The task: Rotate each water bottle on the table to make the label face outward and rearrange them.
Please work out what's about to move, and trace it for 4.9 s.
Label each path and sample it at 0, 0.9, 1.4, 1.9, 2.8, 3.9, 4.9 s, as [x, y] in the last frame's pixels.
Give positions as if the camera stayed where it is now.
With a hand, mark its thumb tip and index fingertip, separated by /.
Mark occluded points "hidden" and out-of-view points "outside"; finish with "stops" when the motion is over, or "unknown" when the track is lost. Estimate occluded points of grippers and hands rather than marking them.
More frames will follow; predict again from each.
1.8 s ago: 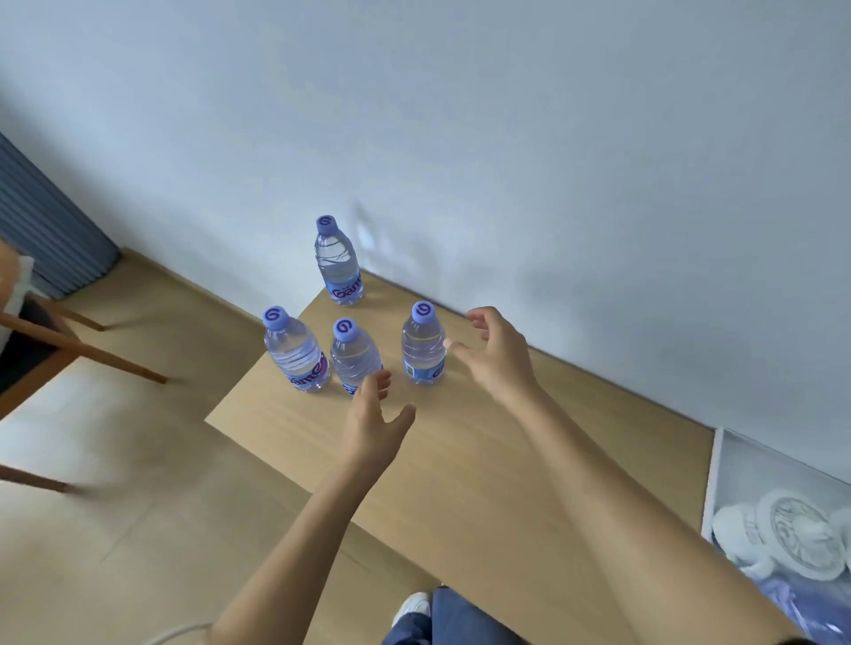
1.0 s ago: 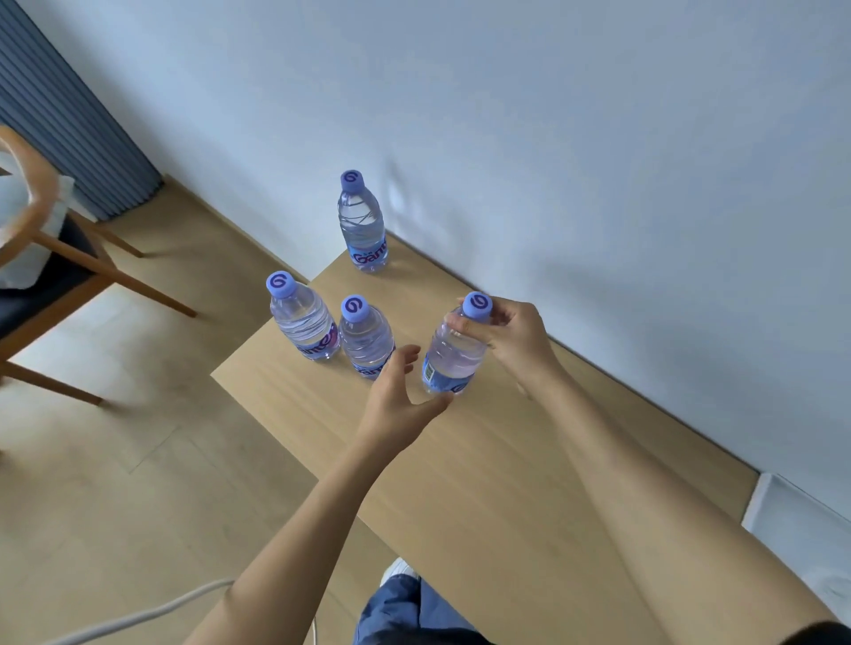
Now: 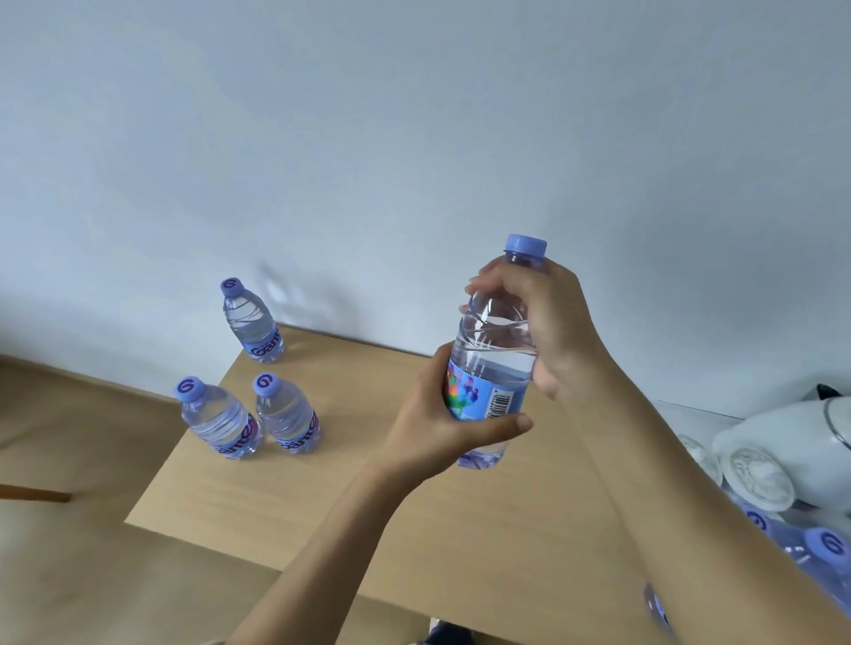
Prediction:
clear water bottle with blue cap and label: [495, 356] [524, 350] [541, 342] [553, 325] [569, 329] [582, 427] [604, 411]
left hand: [526, 422]/[496, 367] [545, 436]/[528, 393] [566, 435]/[543, 378] [588, 417]/[549, 358] [600, 421]/[568, 381] [584, 480]/[574, 431] [593, 435]/[594, 416]
right hand: [474, 287]/[481, 284] [509, 270]/[513, 268] [532, 277]/[542, 257] [534, 266]/[558, 257] [568, 280]/[582, 260] [585, 407]/[597, 401] [612, 392]/[636, 370]

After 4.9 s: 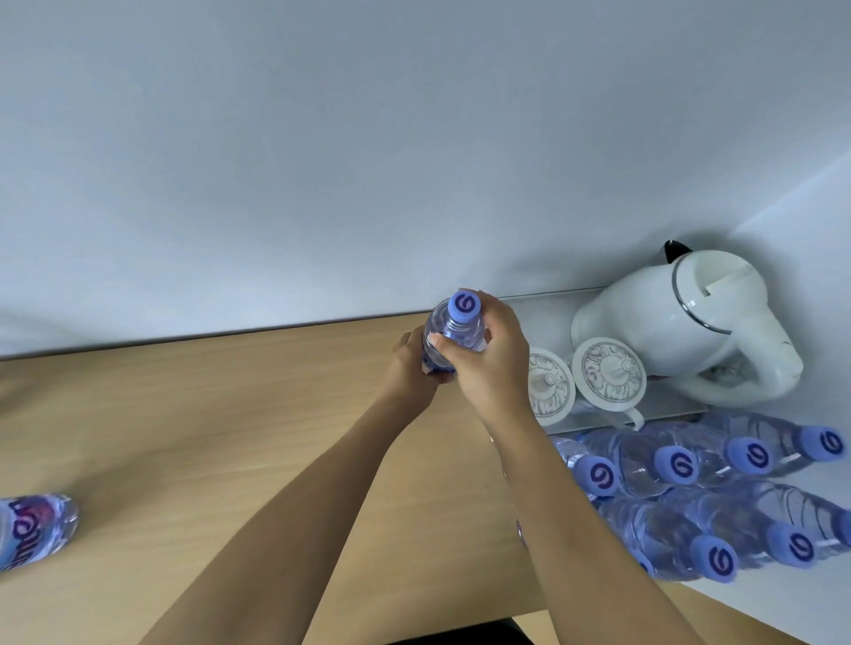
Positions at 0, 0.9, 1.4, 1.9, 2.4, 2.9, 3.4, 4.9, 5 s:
clear water bottle with blue cap and label: [451, 334] [454, 300] stops
clear water bottle with blue cap and label: [24, 529] [24, 529] [24, 529] [24, 529] [24, 529] [11, 516] [20, 463] [5, 410] outside
left hand: [439, 374]/[437, 348] [449, 345]/[432, 322] [321, 392]/[294, 363] [75, 543]/[34, 523] outside outside outside outside outside
right hand: [433, 336]/[458, 294] [437, 302]/[475, 277] [377, 302]/[406, 268] [40, 448]/[64, 405] outside outside outside outside outside

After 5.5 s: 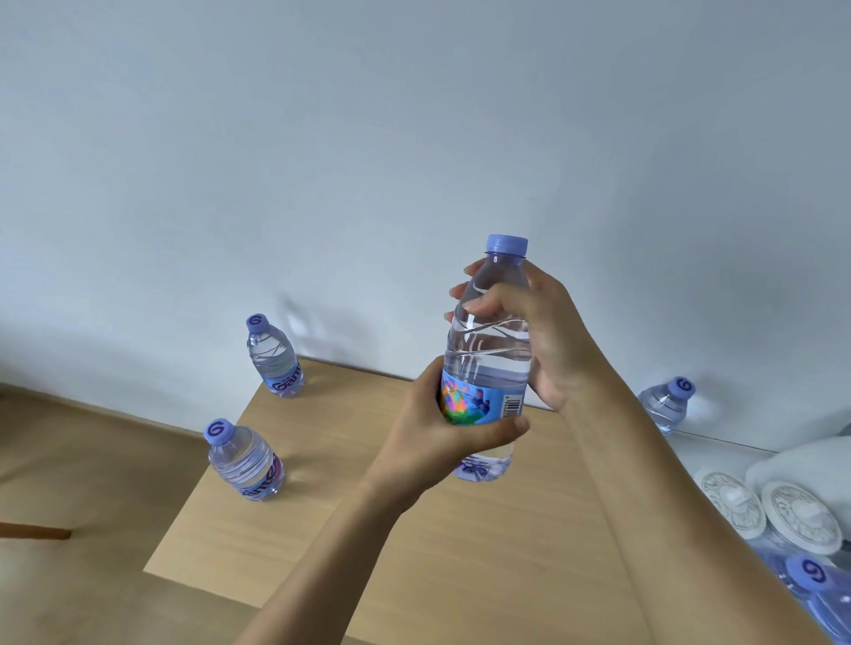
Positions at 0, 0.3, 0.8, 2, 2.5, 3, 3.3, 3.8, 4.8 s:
clear water bottle with blue cap and label: [489, 359] [488, 357] [496, 352] [535, 340] [546, 341] [603, 388] [630, 438] [642, 491] [651, 465]
left hand: [524, 425]/[495, 373] [526, 421]/[488, 372] [536, 414]/[508, 374] [565, 426]/[538, 381] [573, 428]/[554, 378] [609, 478]/[597, 441] [632, 520]/[625, 466] [638, 549]/[630, 494] [634, 493]/[635, 464]
right hand: [472, 307]/[469, 282] [450, 294]/[481, 278] [464, 287]/[487, 263] [530, 289]/[531, 271] [544, 279]/[541, 267] [611, 336]/[613, 324] [644, 402]/[646, 394] [648, 473]/[666, 461] [659, 458]/[677, 428]

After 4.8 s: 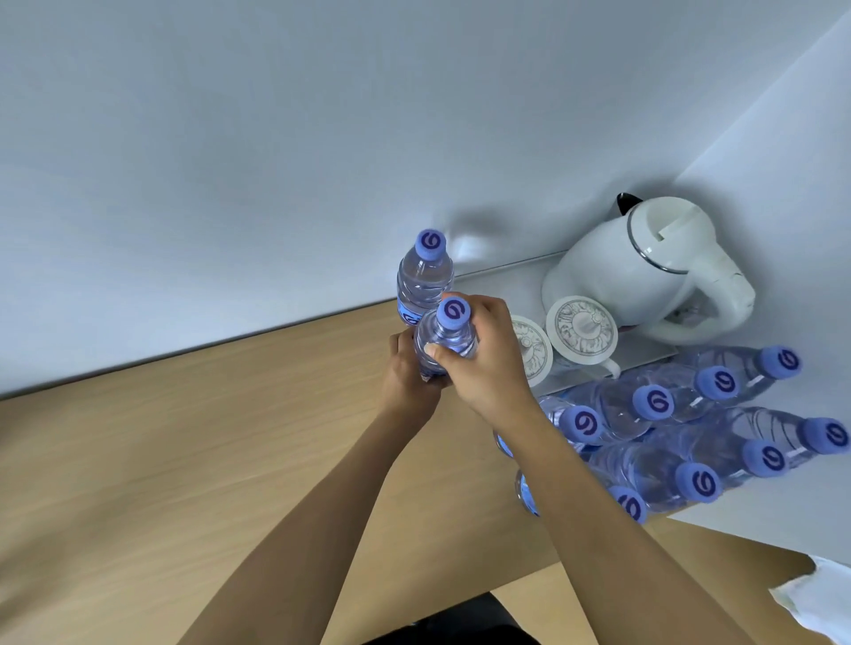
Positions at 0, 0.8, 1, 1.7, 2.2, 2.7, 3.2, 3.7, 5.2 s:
clear water bottle with blue cap and label: outside outside outside outside outside outside outside outside [175, 370]
left hand: [433, 380]/[428, 344] [377, 367]/[350, 329] [300, 383]/[272, 351] outside outside outside outside outside [149, 563]/[137, 489]
right hand: [431, 347]/[442, 300] [412, 306]/[437, 243] [326, 324]/[339, 262] outside outside outside outside unknown

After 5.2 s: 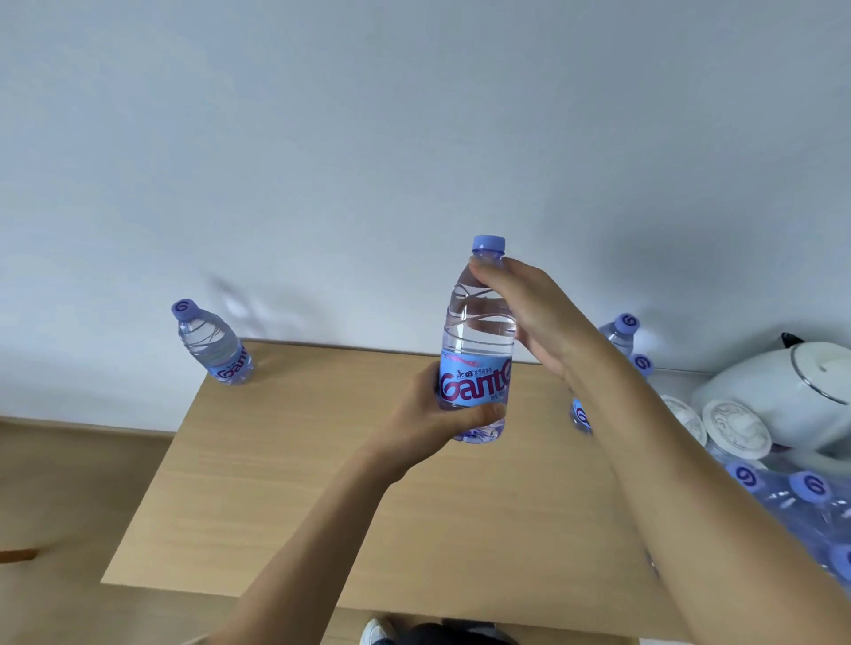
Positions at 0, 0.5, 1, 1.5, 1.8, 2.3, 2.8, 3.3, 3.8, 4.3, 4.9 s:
clear water bottle with blue cap and label: [479, 340] [534, 370] [536, 393] [537, 392] [538, 379] [545, 363] [553, 356] stops
clear water bottle with blue cap and label: [213, 343] [213, 343] [213, 343] [213, 343] [213, 343] [213, 343] [213, 343] [213, 343] [213, 343] [213, 343] [230, 350]
left hand: [499, 411]/[485, 380] [548, 430]/[541, 406] [551, 440]/[532, 403] [553, 420]/[536, 378] [550, 398]/[538, 366] [548, 381]/[535, 365] [540, 393]/[521, 358] [440, 372]/[415, 354] [260, 384]/[235, 371] [196, 374]/[172, 361] [212, 378]/[189, 353]
right hand: [468, 260]/[459, 278] [538, 314]/[536, 322] [544, 361]/[551, 357] [550, 372]/[559, 346] [552, 358]/[562, 335] [561, 341]/[576, 328] [566, 338]/[590, 311] [475, 338]/[482, 303] [283, 352]/[294, 317] [191, 338]/[214, 300] [182, 341]/[193, 320]

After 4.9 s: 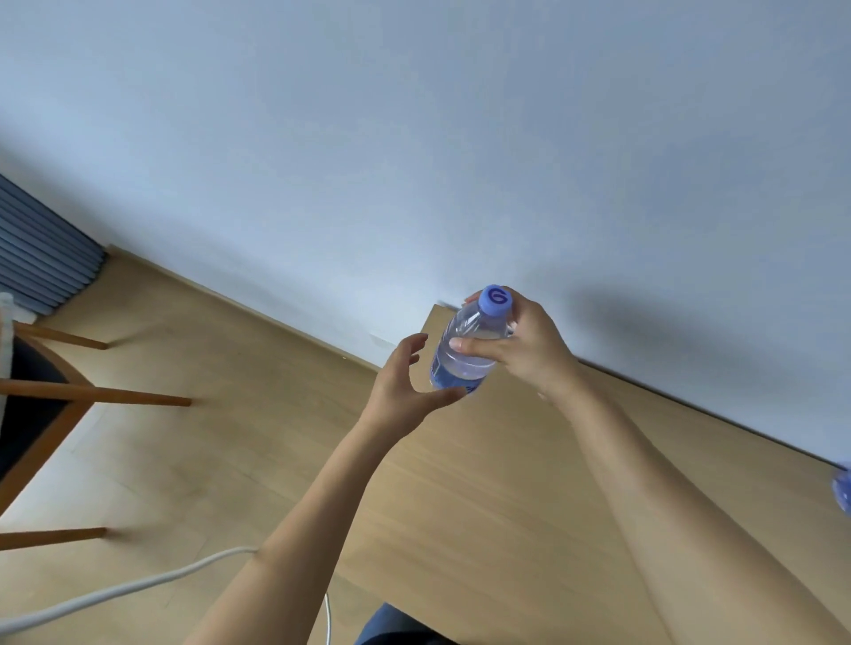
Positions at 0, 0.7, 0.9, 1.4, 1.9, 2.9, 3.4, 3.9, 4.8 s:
clear water bottle with blue cap and label: [471, 343] [717, 370] [812, 406] outside outside outside outside outside outside
left hand: [464, 389]/[428, 337] [833, 504]/[778, 426] outside outside outside outside outside outside outside
right hand: [452, 342]/[464, 313] [803, 374]/outside outside outside outside outside unknown

